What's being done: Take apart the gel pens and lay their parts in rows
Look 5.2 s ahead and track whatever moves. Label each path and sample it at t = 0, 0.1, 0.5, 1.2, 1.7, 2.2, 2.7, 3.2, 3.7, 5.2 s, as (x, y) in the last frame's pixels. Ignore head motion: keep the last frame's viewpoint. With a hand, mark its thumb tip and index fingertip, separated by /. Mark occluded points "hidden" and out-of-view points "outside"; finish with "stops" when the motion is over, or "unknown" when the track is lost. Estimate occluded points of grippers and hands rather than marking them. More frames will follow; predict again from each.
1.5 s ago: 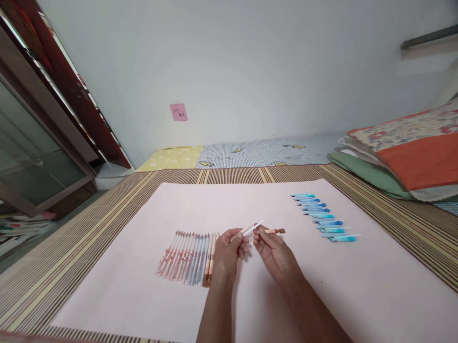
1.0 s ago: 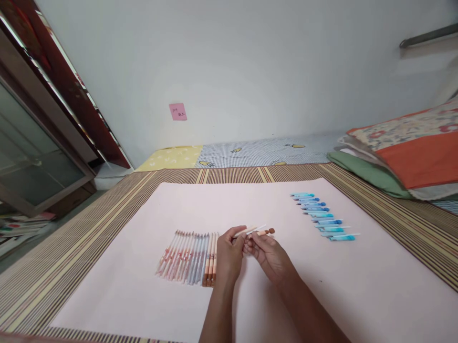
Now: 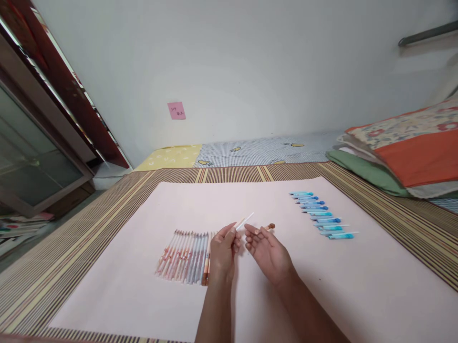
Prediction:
peach pen upper barrel with brown top: (268, 228) (265, 229) (260, 232) (260, 234) (254, 236) (253, 235) (253, 234) hidden hidden hidden
peach pen lower barrel: (237, 227) (240, 229) (240, 233) (241, 236) (240, 234) (240, 232) (242, 229) (241, 232) (241, 231) hidden
white gel pen refill: (245, 220) (248, 222) (248, 230) (252, 233) (257, 233) (257, 232) (258, 234) (251, 241) (251, 240) (257, 191)
left hand: (238, 226)/(238, 224) (241, 227)/(240, 224) (250, 229)/(250, 229) (249, 235)/(249, 240) (249, 232)/(245, 236) (249, 230)/(243, 229) (244, 231)/(240, 229) (245, 235)/(242, 231) (246, 233)/(243, 229) (237, 227)/(239, 227)
right hand: (259, 225)/(252, 228) (254, 226)/(245, 232) (249, 230)/(249, 248) (252, 229)/(253, 236) (254, 229)/(254, 232) (253, 229)/(253, 228) (254, 228)/(255, 222) (248, 241)/(239, 232) (248, 240)/(240, 231) (259, 195)/(257, 193)

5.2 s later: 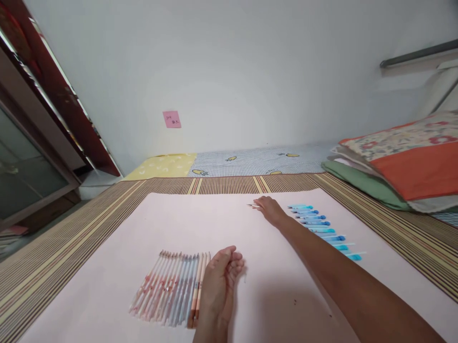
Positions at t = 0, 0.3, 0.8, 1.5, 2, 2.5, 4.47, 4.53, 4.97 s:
peach pen lower barrel: hidden (254, 204) (255, 203) (264, 197) (271, 193) (233, 234) (234, 243) stops
left hand: (233, 249)/(235, 248) (230, 251)/(234, 248) (231, 250)/(234, 249) (232, 249)/(234, 249) (229, 250)/(234, 248) (224, 248)/(226, 246) (224, 252)/(223, 250) stops
right hand: (257, 208)/(254, 205) (264, 207)/(261, 208) (265, 209)/(263, 212) unknown

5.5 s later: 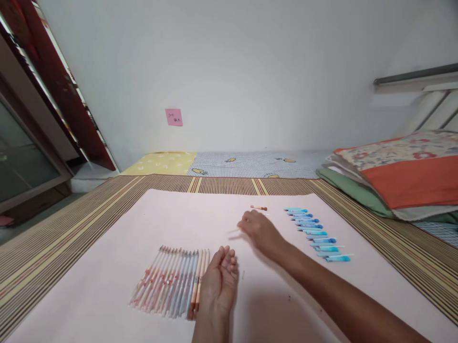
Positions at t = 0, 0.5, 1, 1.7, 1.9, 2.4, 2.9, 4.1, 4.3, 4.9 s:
peach pen lower barrel: (235, 231) (253, 204) (253, 205) (251, 205) (251, 205) hidden hidden hidden hidden hidden
white gel pen refill: (256, 214) (256, 214) (256, 214) (253, 217) (255, 202) (251, 207) (253, 208) (258, 207) (257, 207) (261, 208)
right hand: (243, 226)/(242, 230) (260, 204)/(257, 205) (263, 214)/(261, 216) (260, 213)/(256, 214) (259, 205)/(258, 206) (254, 206)/(253, 206) (254, 209)/(251, 207) (259, 208)/(257, 209) (259, 208)/(257, 209) (263, 209)/(260, 208)

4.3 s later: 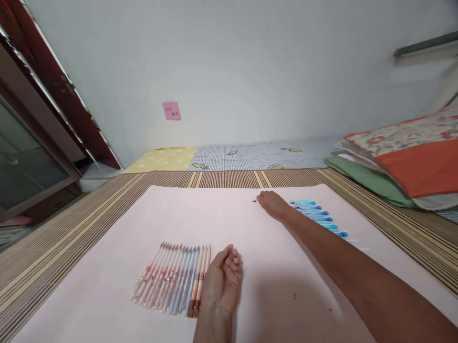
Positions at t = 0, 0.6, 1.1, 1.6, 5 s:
right hand: (262, 201)/(260, 202) (267, 202)/(263, 201) (277, 204)/(274, 201) (274, 204)/(272, 202) (214, 301)/(211, 288)

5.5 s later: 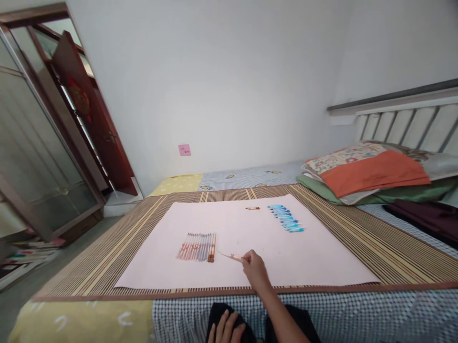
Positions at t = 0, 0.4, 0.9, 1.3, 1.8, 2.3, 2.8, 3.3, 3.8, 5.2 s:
peach pen upper barrel with brown top: (240, 259) (252, 243) (255, 224) (259, 224) (258, 225) (258, 225) (260, 226) (261, 227) (260, 225) (258, 230)
peach pen lower barrel: (225, 254) (237, 240) (244, 226) (244, 228) (242, 229) (243, 227) (242, 228) (242, 226) (240, 227) (236, 231)
right hand: (242, 258)/(243, 261) (258, 240)/(258, 245) (260, 219)/(260, 224) (251, 224)/(249, 227) (249, 224)/(248, 229) (250, 224)/(248, 229) (250, 225)/(248, 229) (251, 225)/(249, 229) (251, 224)/(248, 227) (250, 227)/(251, 230)

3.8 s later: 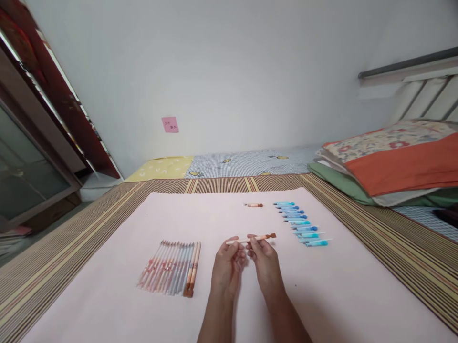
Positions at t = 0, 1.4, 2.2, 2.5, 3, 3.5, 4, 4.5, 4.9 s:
peach pen upper barrel with brown top: (265, 236) (261, 243) (260, 218) stops
peach pen lower barrel: (235, 242) (229, 244) (229, 240) (229, 242) (225, 243) (220, 241) (230, 237) (244, 242) (234, 238)
white gel pen refill: hidden (235, 238) (236, 236) (236, 237) (237, 237) (235, 237) (251, 237) stops
left hand: (239, 237)/(236, 239) (224, 240)/(228, 244) (224, 237)/(227, 243) (225, 235)/(227, 243) (226, 239)/(226, 241) (223, 234)/(224, 238) (234, 234)/(237, 241) (248, 244)/(252, 244) (238, 234)/(237, 244)
right hand: (252, 236)/(247, 236) (250, 238)/(252, 241) (252, 214)/(254, 214) (258, 215)/(259, 215) (261, 214)/(259, 214) (243, 229)/(238, 230) (260, 237)/(255, 232) (257, 234)/(253, 231) (258, 233)/(255, 231)

